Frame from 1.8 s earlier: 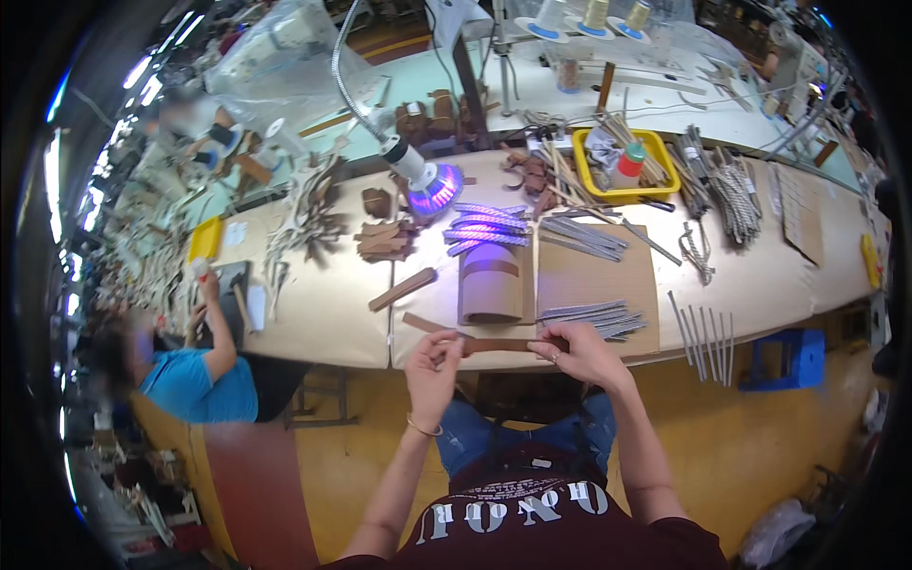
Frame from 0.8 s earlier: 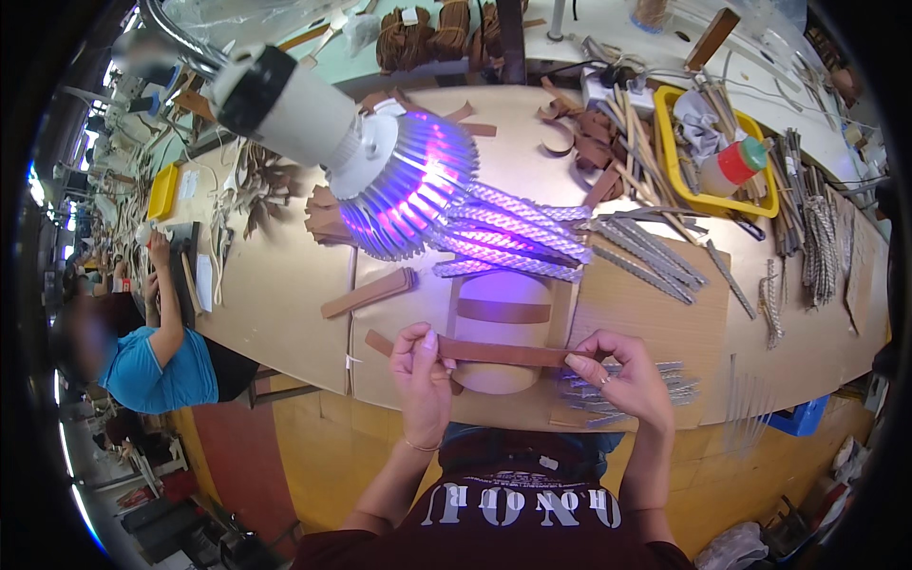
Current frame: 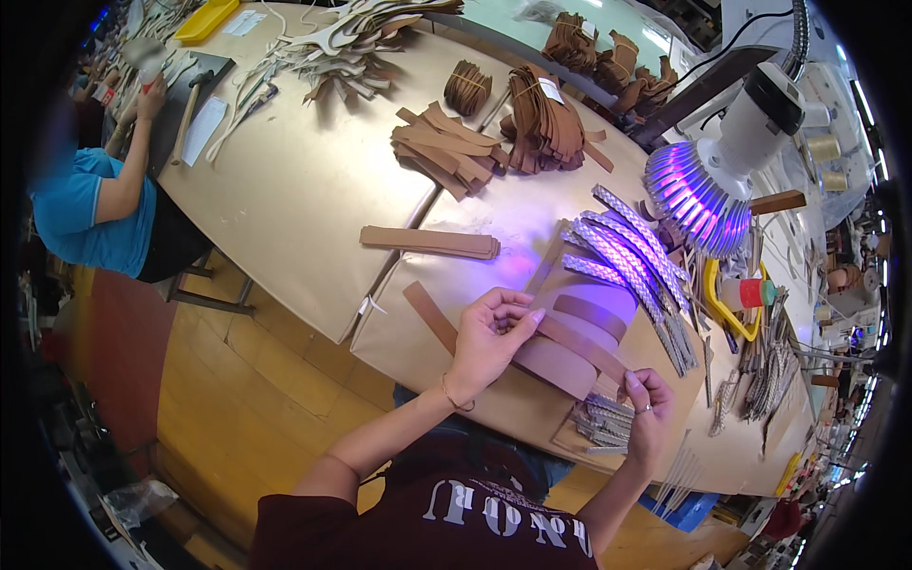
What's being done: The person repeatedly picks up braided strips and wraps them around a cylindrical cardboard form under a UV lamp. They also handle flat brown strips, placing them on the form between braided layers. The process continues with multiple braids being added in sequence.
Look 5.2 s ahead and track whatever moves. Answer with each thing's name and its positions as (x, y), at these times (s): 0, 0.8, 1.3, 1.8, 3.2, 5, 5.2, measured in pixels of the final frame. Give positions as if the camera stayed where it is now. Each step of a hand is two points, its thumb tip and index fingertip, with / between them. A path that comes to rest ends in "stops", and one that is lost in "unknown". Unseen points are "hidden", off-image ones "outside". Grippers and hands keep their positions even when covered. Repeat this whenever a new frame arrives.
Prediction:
silver braided strip: hidden hidden (603, 396) (637, 393) (651, 395) (596, 331) (595, 328)
left hand: (538, 314)/(532, 301) (493, 303)/(493, 295) (507, 362)/(511, 347) (558, 378)/(565, 359) (625, 391)/(634, 343) (549, 358)/(554, 330) (554, 360)/(557, 329)
right hand: (629, 374)/(624, 385) (622, 379)/(626, 376) (617, 411)/(622, 403) (639, 405)/(649, 401) (692, 399)/(688, 393) (596, 321)/(616, 325) (592, 320)/(616, 324)

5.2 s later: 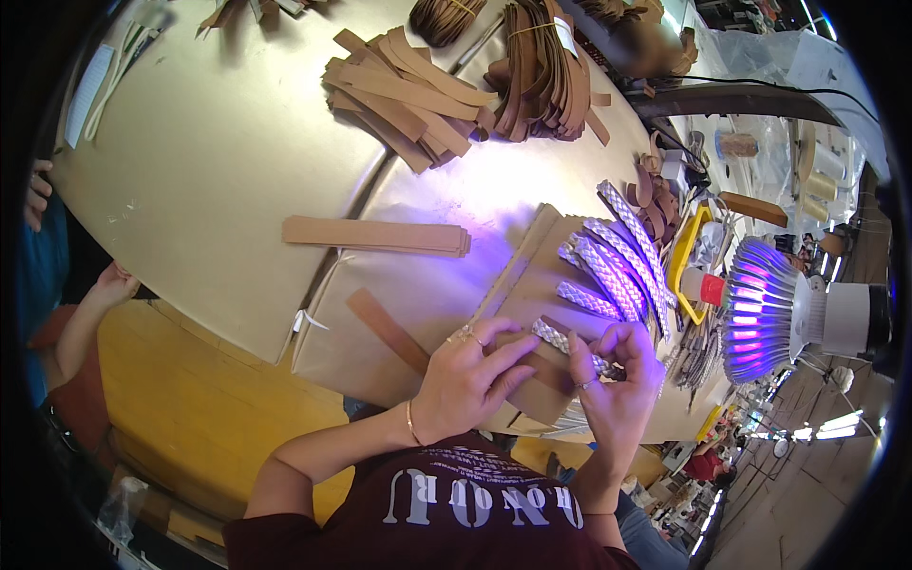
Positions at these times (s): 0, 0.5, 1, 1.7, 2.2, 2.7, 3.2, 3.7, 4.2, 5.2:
silver braided strip: (576, 349) (573, 342) (573, 340) (583, 348) (543, 326) (511, 307) (501, 305) (501, 304) (556, 333) (604, 278)
silver braided strip: (670, 419) (670, 419) (670, 419) (670, 419) (670, 419) (670, 419) (670, 419) (670, 419) (670, 419) (592, 372)
left hand: (526, 373)/(532, 341) (526, 376)/(536, 341) (525, 376)/(536, 335) (516, 357)/(525, 314) (494, 344)/(498, 301) (475, 335)/(481, 290) (475, 340)/(477, 292) (477, 339)/(477, 298) (504, 322)/(520, 292) (518, 408)/(547, 363)
right hand: (574, 342)/(601, 351) (570, 339)/(604, 344) (569, 338)/(604, 342) (615, 359)/(619, 366) (589, 342)/(577, 349) (567, 324)/(546, 333) (560, 321)/(539, 330) (554, 311)/(545, 311) (611, 341)/(597, 336) (574, 378)/(585, 372)

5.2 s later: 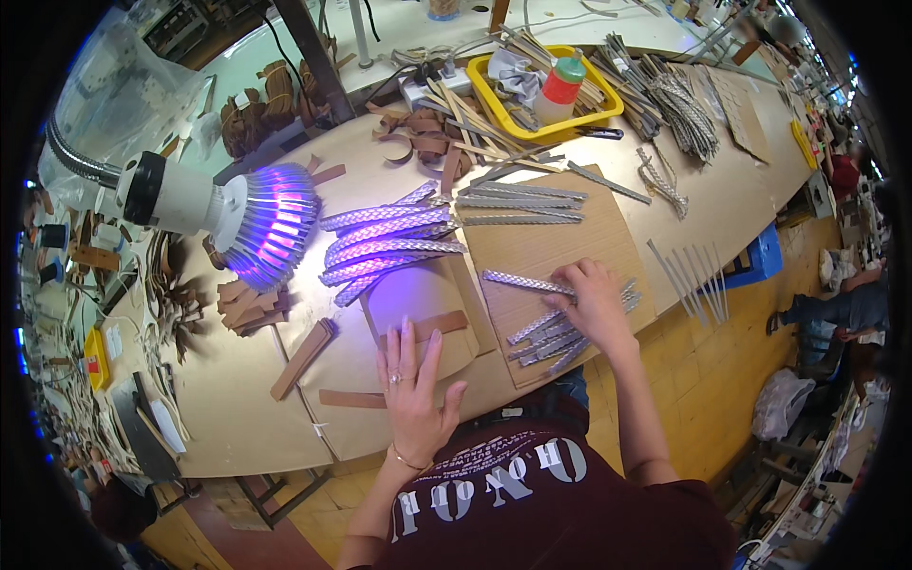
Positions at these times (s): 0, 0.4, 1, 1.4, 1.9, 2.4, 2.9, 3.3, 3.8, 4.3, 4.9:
silver braided strip: (530, 284) (572, 245) (624, 214) (649, 252) (492, 304) (431, 300) (400, 297) (416, 265) (420, 311) (426, 329) (434, 326)
silver braided strip: hidden hidden (560, 277) (544, 308) stops
left hand: (465, 379)/(435, 334) (451, 372)/(419, 329) (553, 362)/(543, 318) (547, 362)/(542, 320) (431, 349)/(411, 318) (384, 353)/(374, 333) (380, 354)/(381, 336) (393, 326)/(404, 316) (390, 346)/(387, 328) (465, 380)/(415, 343) (457, 378)/(417, 343)
right hand: (551, 295)/(561, 278) (575, 265)/(576, 264) (614, 216)/(609, 216) (619, 268)/(616, 257) (572, 280)/(603, 204) (448, 297)/(451, 290) (410, 245)/(422, 185) (466, 216)/(511, 156) (436, 312)/(437, 297) (414, 328)/(414, 306) (424, 323)/(421, 305)

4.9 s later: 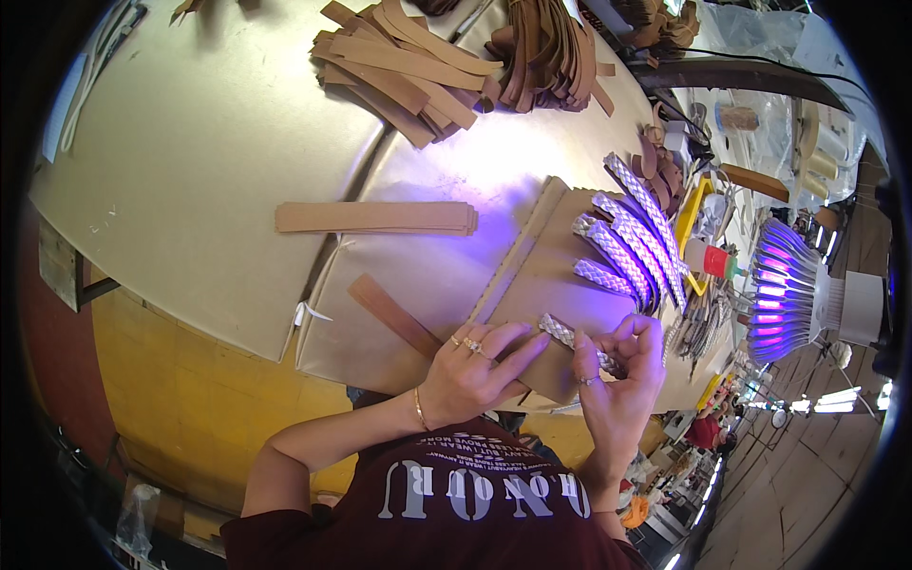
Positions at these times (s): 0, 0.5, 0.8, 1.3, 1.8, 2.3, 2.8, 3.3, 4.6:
silver braided strip: (579, 343) (581, 346) (581, 348) (547, 329) (520, 317) (514, 318) (519, 302) (657, 257) hidden
silver braided strip: (567, 354) (567, 354) (567, 354) (567, 354) (567, 354) (567, 354) (567, 354) (567, 354) (601, 360)
left hand: (517, 378)/(543, 337) (517, 378)/(548, 322) (509, 366)/(540, 315) (480, 351)/(510, 301) (460, 341)/(490, 291) (472, 346)/(487, 290) (476, 343)/(493, 283) (514, 376)/(573, 312) (420, 370)/(432, 354)
right hand: (582, 339)/(614, 336) (574, 339)/(609, 325) (607, 363)/(622, 367) (589, 351)/(583, 352) (563, 329)/(548, 330) (558, 319)/(545, 325) (553, 314)/(541, 316) (670, 305)/(664, 302) (572, 379)/(583, 365)

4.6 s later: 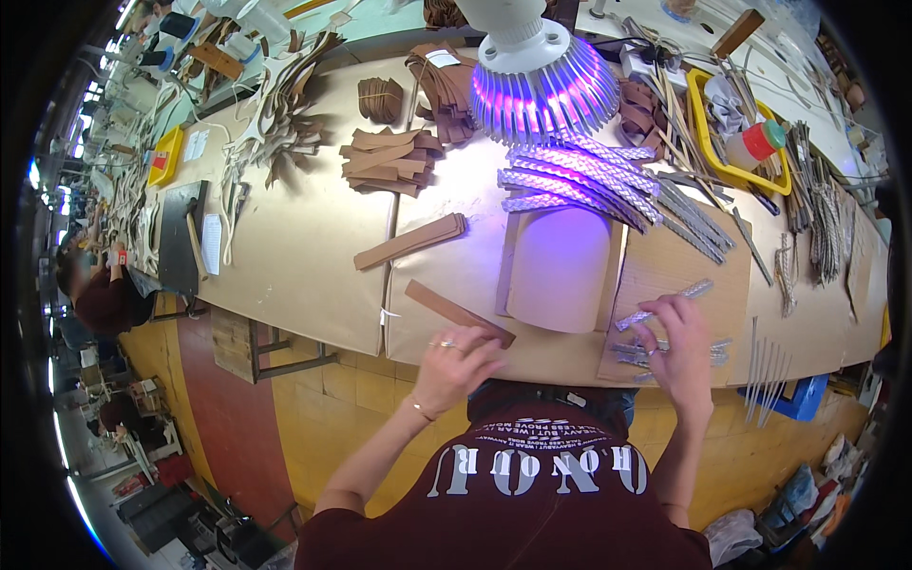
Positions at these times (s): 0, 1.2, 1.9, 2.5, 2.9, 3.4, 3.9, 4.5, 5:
flat brown strip: hidden (447, 305) (342, 303) (494, 357) (496, 354) (492, 350) (502, 350) (497, 341) (590, 296)
flat brown strip: hidden hidden (341, 303) (491, 355) (493, 352) (488, 347) hidden hidden (335, 304)
left hand: (491, 356)/(491, 337) (503, 346)/(502, 338) (306, 310)/(304, 296) (489, 358)/(487, 348) (491, 355)/(488, 345) (489, 350)/(485, 338) (497, 348)/(496, 338) (485, 331)/(491, 321) (329, 306)/(337, 299)
right hand: (634, 333)/(642, 315) (537, 370)/(524, 338) (527, 363)/(520, 337) (508, 371)/(502, 367) (507, 368)/(502, 363) (501, 366)/(501, 359) (517, 357)/(516, 355) (517, 341)/(517, 343) (675, 283)/(640, 262)

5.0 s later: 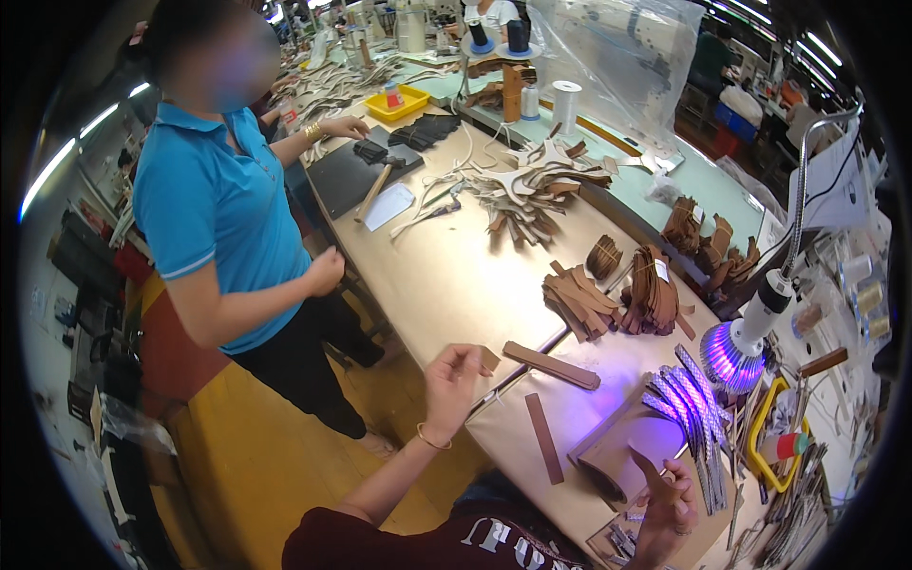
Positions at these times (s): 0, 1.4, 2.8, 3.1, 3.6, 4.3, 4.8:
flat brown strip: (653, 476) (638, 463) (642, 449) stops
flat brown strip: (482, 358) (505, 411) stops
flat brown strip: (544, 439) (544, 439) (533, 432) (533, 428) (533, 435) (541, 437) (466, 297)
left hand: (478, 356)/(483, 355) (612, 438)/(613, 428) (535, 478)/(540, 473) (536, 469)/(538, 467) (534, 455)/(534, 451) (539, 455)/(542, 454) (454, 308)/(463, 302)
right hand: (699, 495)/(691, 472) (650, 491)/(674, 485) (543, 510)/(554, 487) (539, 501)/(546, 475) (522, 500)/(547, 472) (528, 511)/(553, 480) (534, 505)/(553, 477)

